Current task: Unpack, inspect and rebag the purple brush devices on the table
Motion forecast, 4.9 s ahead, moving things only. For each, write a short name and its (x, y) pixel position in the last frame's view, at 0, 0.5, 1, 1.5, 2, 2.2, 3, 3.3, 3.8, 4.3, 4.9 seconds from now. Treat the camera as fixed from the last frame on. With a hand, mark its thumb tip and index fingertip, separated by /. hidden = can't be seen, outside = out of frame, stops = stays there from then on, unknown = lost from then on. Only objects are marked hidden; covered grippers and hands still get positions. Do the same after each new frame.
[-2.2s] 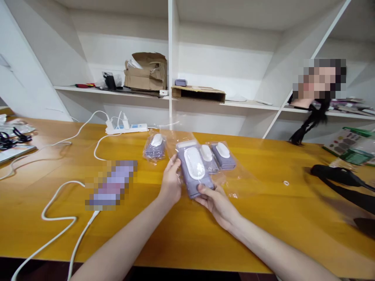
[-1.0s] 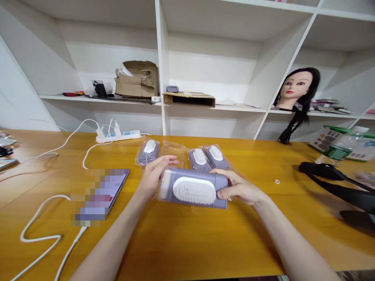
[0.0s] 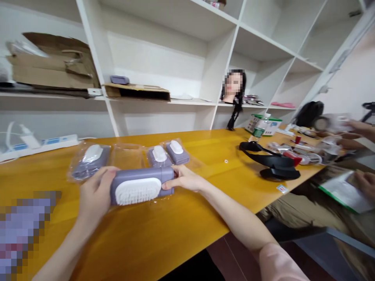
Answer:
purple brush device with white bristles: (142, 187) (140, 185) (145, 183) (142, 182) (143, 182) (146, 182) (146, 176) (144, 178) (145, 177) (146, 173) (149, 170)
clear plastic cap: hidden hidden hidden hidden hidden hidden (109, 178) (105, 177) (98, 175) (92, 172) (98, 175)
left hand: (115, 170)/(121, 173) (109, 169)/(117, 172) (112, 168)/(119, 173) (105, 167)/(115, 171) (108, 166)/(117, 171) (113, 167)/(119, 173) (105, 161)/(119, 162) (107, 165)/(118, 168) (108, 164)/(119, 166) (76, 155)/(93, 159) (92, 157)/(107, 159)
right hand: (162, 189)/(163, 180) (162, 189)/(163, 180) (164, 189)/(161, 178) (160, 187)/(161, 178) (161, 188)/(159, 176) (161, 190)/(159, 175) (163, 180)/(157, 171) (160, 182)/(156, 173) (161, 181)/(157, 171) (163, 178)/(157, 170) (164, 175)/(158, 169)

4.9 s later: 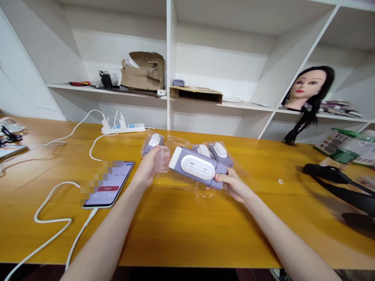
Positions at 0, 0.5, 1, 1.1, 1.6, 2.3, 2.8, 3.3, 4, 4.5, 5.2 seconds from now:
purple brush device with white bristles: (199, 167) (208, 160) (207, 162) (207, 161) (201, 166) (196, 172) (194, 176) (193, 178) (188, 175) (187, 174) (187, 167)
clear plastic cap: (162, 159) (167, 178) (151, 184) (150, 186) (148, 186) (143, 188) stops
left hand: (161, 145)/(168, 149) (179, 165)/(178, 171) (156, 172)/(156, 176) (156, 176)/(156, 180) (169, 149)/(174, 148) (171, 152)/(177, 152) (176, 154)/(174, 164) (175, 154)/(172, 165) (170, 152)/(166, 163) (170, 153)/(168, 162) (178, 158)/(191, 160)
right hand: (214, 176)/(206, 168) (221, 168)/(214, 162) (220, 168)/(214, 163) (220, 168)/(214, 164) (216, 173)/(209, 167) (211, 177)/(204, 170) (208, 183)/(203, 177) (211, 190)/(207, 180) (205, 187)/(207, 184) (204, 191)/(200, 177) (201, 189)/(203, 176)

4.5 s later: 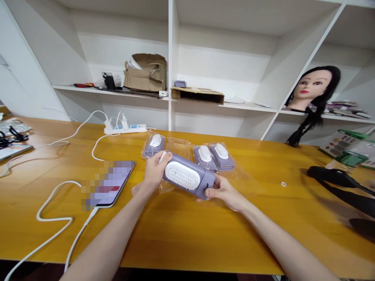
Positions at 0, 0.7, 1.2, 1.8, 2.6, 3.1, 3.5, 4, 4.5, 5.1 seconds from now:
purple brush device with white bristles: (186, 176) (187, 168) (189, 174) (187, 166) (192, 170) (201, 168) (195, 166) (199, 167) (205, 202) (208, 188)
left hand: (170, 154)/(168, 163) (178, 159)/(192, 161) (180, 177)/(199, 163) (190, 169)/(185, 155) (200, 175)/(187, 160) (204, 182)/(203, 177) (204, 184)/(196, 170) (204, 181)/(197, 165) (199, 211)/(210, 181) (192, 168)/(199, 172)
right hand: (203, 193)/(200, 179) (201, 191)/(202, 178) (198, 204)/(192, 182) (193, 204)/(195, 166) (193, 200)/(192, 188) (220, 176)/(194, 186) (202, 192)/(197, 183) (206, 182)/(204, 173) (223, 169)/(216, 169) (223, 163)/(220, 168)

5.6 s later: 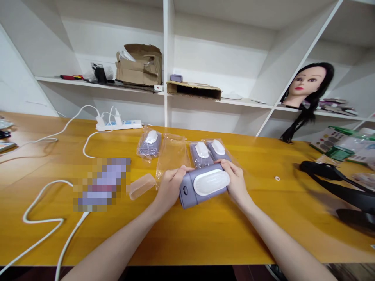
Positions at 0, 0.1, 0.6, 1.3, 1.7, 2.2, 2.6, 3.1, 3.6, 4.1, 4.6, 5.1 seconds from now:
purple brush device with white bristles: (204, 185) (204, 185) (205, 186) (204, 186) (202, 183) (199, 184) (200, 183) (201, 181) (198, 182) (198, 184) (199, 182) (207, 171)
left hand: (186, 165)/(195, 169) (186, 166)/(195, 169) (185, 167)/(195, 169) (184, 167)/(194, 171) (179, 160)/(189, 167) (177, 162)/(188, 169) (180, 163)/(187, 169) (176, 160)/(184, 163) (176, 166)/(182, 170) (177, 167)/(182, 171) (176, 167)/(181, 171) (182, 167)/(181, 158)
right hand: (222, 160)/(216, 166) (222, 160)/(216, 166) (223, 162)/(216, 166) (222, 162)/(215, 167) (221, 161)/(216, 165) (222, 165)/(215, 168) (223, 165)/(215, 168) (225, 162)/(217, 164) (222, 162)/(212, 165) (223, 162)/(215, 168) (222, 161)/(212, 165) (229, 157)/(222, 160)

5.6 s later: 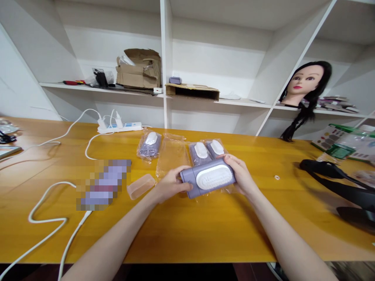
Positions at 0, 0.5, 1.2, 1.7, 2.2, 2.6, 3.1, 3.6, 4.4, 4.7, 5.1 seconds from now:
purple brush device with white bristles: (208, 178) (208, 181) (208, 180) (207, 176) (210, 177) (212, 177) (212, 175) (201, 178) (209, 175) (208, 178) (199, 171)
left hand: (193, 186)/(195, 171) (196, 192)/(199, 178) (197, 189)/(197, 173) (199, 183)/(197, 177) (198, 187)/(198, 178) (198, 187)/(198, 178) (201, 183)/(199, 174) (180, 165)/(181, 175) (180, 159)/(185, 166) (180, 161)/(186, 165) (180, 176)/(183, 148)
right hand: (223, 156)/(218, 160) (221, 158)/(216, 162) (220, 157)/(217, 162) (222, 157)/(218, 163) (225, 155)/(219, 159) (226, 155)/(221, 159) (228, 155)/(223, 158) (220, 160)/(216, 162) (227, 169)/(223, 162) (223, 186)/(220, 161) (213, 189)/(209, 155)

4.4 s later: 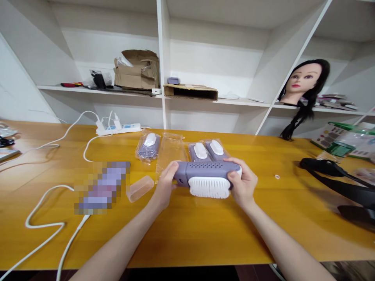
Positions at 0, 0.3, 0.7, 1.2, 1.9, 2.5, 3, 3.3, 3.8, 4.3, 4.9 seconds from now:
purple brush device with white bristles: (208, 176) (207, 179) (198, 172) (201, 179) (202, 177) (201, 180) (202, 178) (201, 188) (200, 180) (201, 182) (196, 174)
left hand: (178, 160)/(184, 167) (178, 162)/(185, 166) (179, 177)/(181, 149) (191, 196)/(193, 160) (192, 195)/(193, 161) (191, 198)/(195, 163) (191, 195)/(193, 155) (187, 185)/(186, 166) (188, 179)/(185, 166) (189, 182)/(183, 172) (177, 162)/(193, 170)
right hand: (226, 169)/(222, 162) (221, 187)/(219, 162) (212, 190)/(208, 156) (213, 191)/(208, 164) (213, 189)/(206, 162) (214, 192)/(206, 166) (214, 200)/(205, 166) (221, 201)/(196, 191) (216, 178)/(199, 181) (215, 178)/(200, 182) (212, 169)/(191, 179)

